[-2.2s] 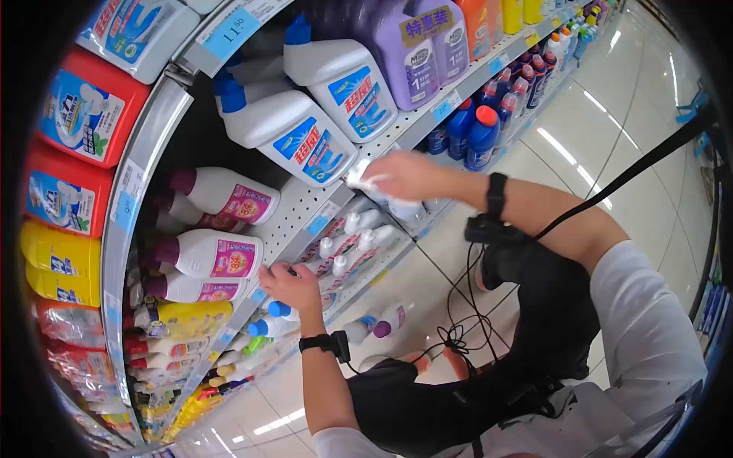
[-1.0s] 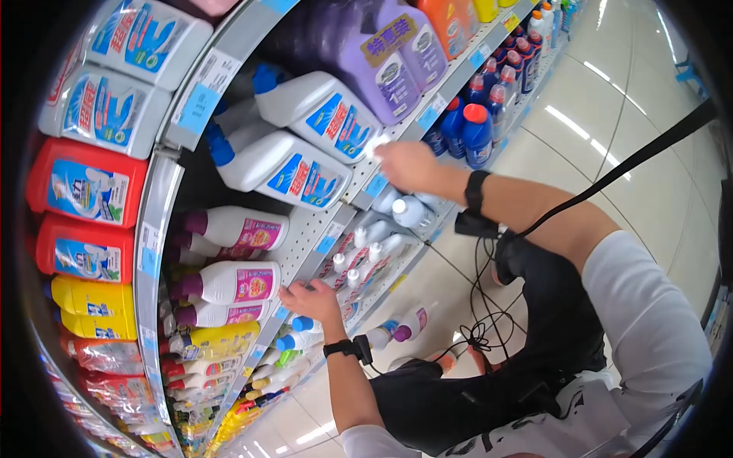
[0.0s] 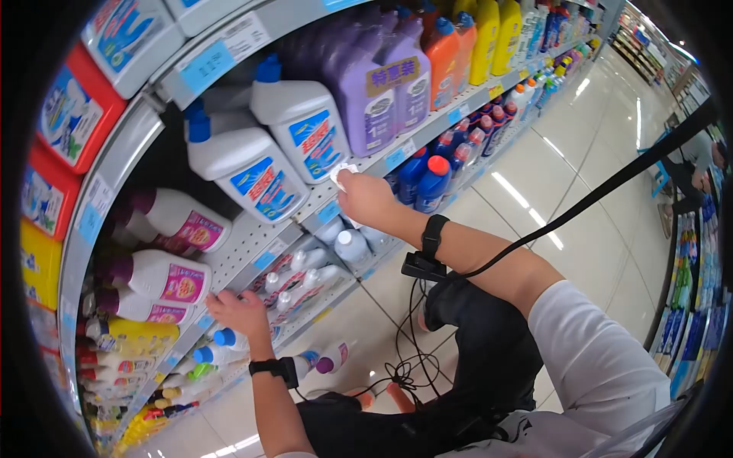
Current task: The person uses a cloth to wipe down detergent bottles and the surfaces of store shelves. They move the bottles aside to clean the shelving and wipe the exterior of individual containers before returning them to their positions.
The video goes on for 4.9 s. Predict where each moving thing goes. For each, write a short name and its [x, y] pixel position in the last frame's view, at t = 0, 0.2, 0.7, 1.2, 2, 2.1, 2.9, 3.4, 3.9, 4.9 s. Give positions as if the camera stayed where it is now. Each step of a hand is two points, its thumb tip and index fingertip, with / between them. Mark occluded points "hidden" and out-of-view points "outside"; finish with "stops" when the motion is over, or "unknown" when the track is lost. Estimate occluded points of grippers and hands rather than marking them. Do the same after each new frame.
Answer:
white wiping cloth: [342, 174] [331, 182] [325, 190] [312, 199] [342, 174] [339, 175] [346, 169] [328, 185] [342, 171] [330, 185]
right hand: [347, 192]/[347, 185] [338, 199]/[338, 192] [336, 207]/[334, 193] [318, 210]/[317, 199] [345, 184]/[347, 176] [343, 185]/[343, 176] [352, 179]/[350, 172] [340, 195]/[337, 186] [349, 182]/[349, 175] [339, 203]/[337, 191]

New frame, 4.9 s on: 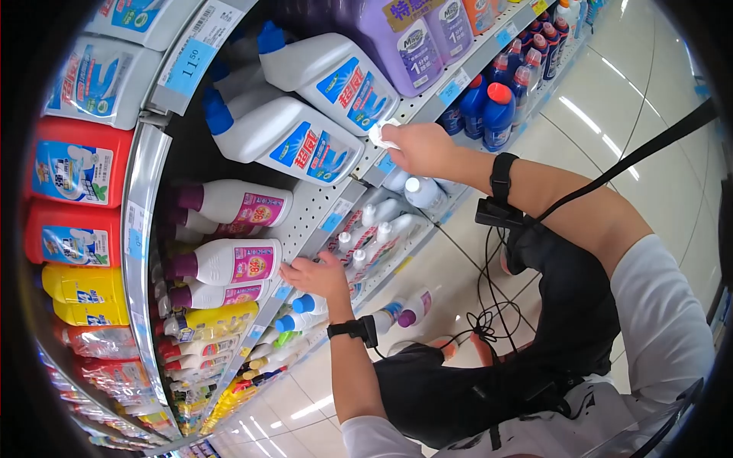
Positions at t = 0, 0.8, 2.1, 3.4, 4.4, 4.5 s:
white wiping cloth: [383, 134] [381, 135] [343, 239] [384, 194] [282, 262] [266, 262]
white bottle with purple cap and pink label: [231, 262] [231, 262] [229, 263] [238, 241] [259, 202] [259, 202]
left hand: [317, 254]/[302, 261] [320, 258]/[304, 262] [280, 285]/[257, 283] [272, 252]/[260, 247] [325, 342]/[313, 335] [321, 354]/[310, 348]
right hand: [396, 151]/[392, 139] [395, 150]/[392, 137] [357, 250]/[350, 239] [394, 203]/[389, 193] [292, 267]/[288, 260] [282, 267]/[278, 261]

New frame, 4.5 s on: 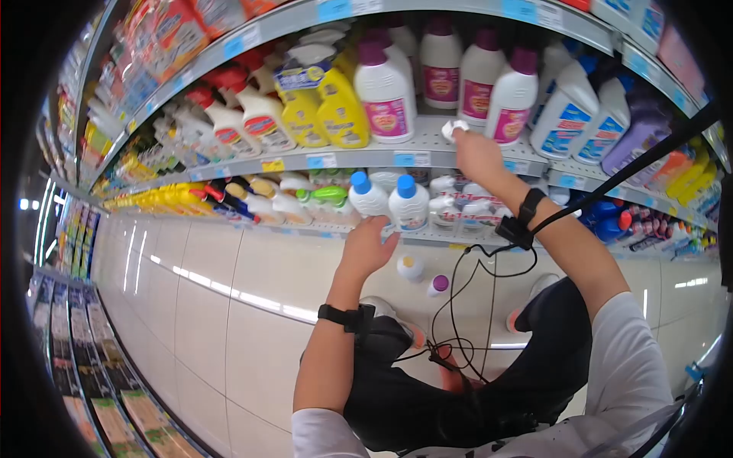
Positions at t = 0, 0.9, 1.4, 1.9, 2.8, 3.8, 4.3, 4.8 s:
white wiping cloth: [454, 129] [425, 117] [508, 193] [601, 180] [514, 198] [435, 121] [443, 129] [436, 117]
left hand: [395, 236]/[386, 221] [402, 244]/[396, 230] [460, 225]/[454, 210] [522, 221]/[522, 211] [492, 229]/[484, 220] [428, 252]/[415, 248] [433, 259]/[420, 254] [425, 257]/[413, 250]
right hand: [462, 147]/[460, 140] [432, 126]/[430, 121] [515, 198]/[512, 192] [608, 171]/[594, 162] [513, 194]/[511, 190] [443, 128]/[443, 122] [448, 134]/[448, 129] [441, 121]/[442, 117]

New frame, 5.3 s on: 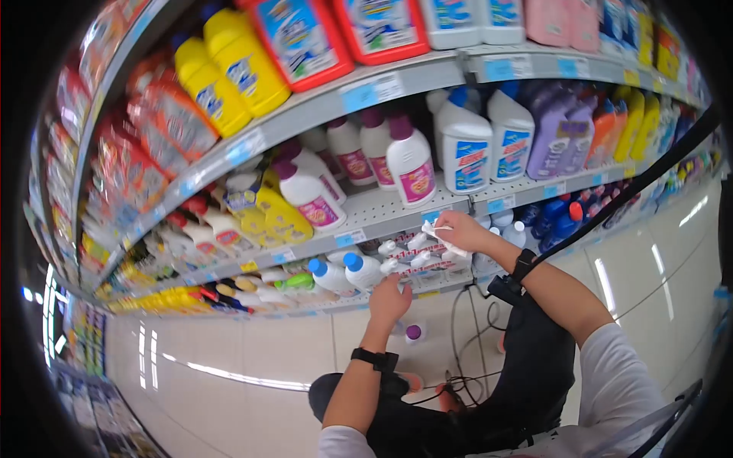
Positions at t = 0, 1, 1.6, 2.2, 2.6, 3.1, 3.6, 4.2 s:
white wiping cloth: [436, 232] [475, 222] [470, 223] [458, 218] [460, 217] [462, 220] [468, 226] [483, 229]
white bottle with purple cap and pink label: [409, 164] [396, 154] [344, 179] [350, 185] stops
white bottle with purple cap and pink label: [377, 150] [377, 150] [377, 150] [388, 139] [372, 143] [357, 153] stops
left hand: [407, 286]/[398, 279] [434, 181]/[431, 172] [383, 201]/[379, 198] [413, 166]/[411, 156] [412, 161]/[405, 155] [427, 208]/[427, 202] [397, 313]/[386, 301] [387, 320]/[374, 316]
right hand: [438, 234]/[439, 229] [481, 226]/[478, 222] [477, 225]/[474, 222] [463, 224]/[463, 221] [465, 221]/[465, 218] [466, 224]/[466, 220] [469, 226]/[471, 224] [482, 228]/[485, 224]

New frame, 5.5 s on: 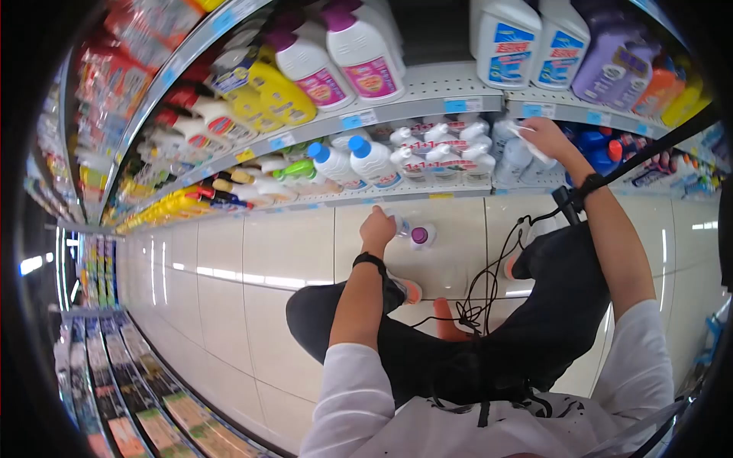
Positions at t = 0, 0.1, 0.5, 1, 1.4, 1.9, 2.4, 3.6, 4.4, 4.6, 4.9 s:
white wiping cloth: [527, 137] [532, 139] [551, 147] [527, 142] [520, 136] [529, 141] [518, 144] [514, 145] [595, 154] [599, 152] [592, 150]
left hand: [392, 218]/[378, 214] [392, 218]/[379, 213] [378, 218]/[367, 212] [392, 215]/[376, 209] [392, 218]/[378, 212] [394, 223]/[385, 215] [390, 219]/[383, 212] [360, 152]/[343, 137] [366, 161]/[348, 146] [372, 181]/[357, 172] [398, 214]/[388, 205]
right hand: [522, 132]/[523, 128] [530, 134]/[532, 133] [546, 142]/[548, 144] [525, 137]/[528, 135] [517, 134]/[520, 132] [525, 135]/[526, 133] [512, 138]/[515, 136] [508, 142]/[509, 136] [594, 146]/[594, 152] [601, 144]/[599, 151] [596, 142]/[592, 145]

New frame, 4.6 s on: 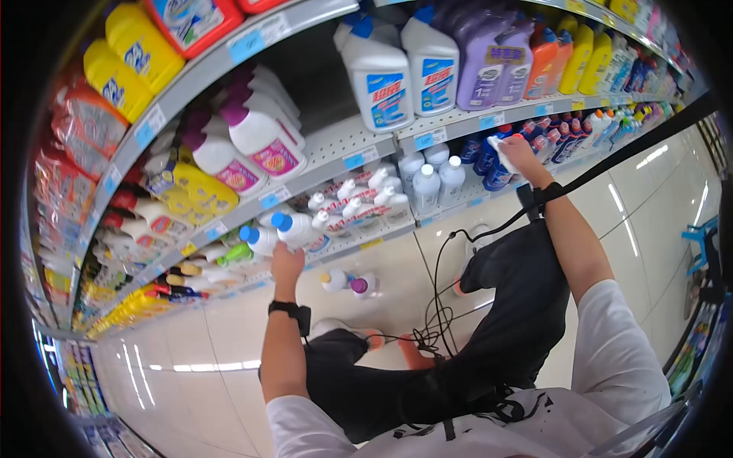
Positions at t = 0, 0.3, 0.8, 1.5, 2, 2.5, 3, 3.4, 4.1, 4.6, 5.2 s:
white wiping cloth: [500, 151] [493, 152] [489, 157] [482, 162] [468, 166] [467, 169] [466, 169] [467, 172] [466, 169] [459, 168] [412, 180]
left hand: [301, 249]/[286, 245] [334, 272]/[324, 266] [326, 275]/[322, 271] [325, 277]/[324, 275] [330, 279]/[323, 273] [333, 281]/[321, 275] [334, 283]/[321, 276] [336, 282]/[322, 278] [336, 282]/[322, 282] [333, 284]/[319, 285] [308, 257]/[288, 255]
right hand: [500, 144]/[501, 150] [494, 143]/[492, 147] [489, 154]/[492, 155] [478, 155]/[479, 156] [465, 161]/[467, 159] [464, 162]/[465, 162] [464, 163]/[464, 164] [462, 163]/[463, 164] [459, 163]/[460, 161] [453, 162]/[455, 161] [412, 183]/[411, 181]

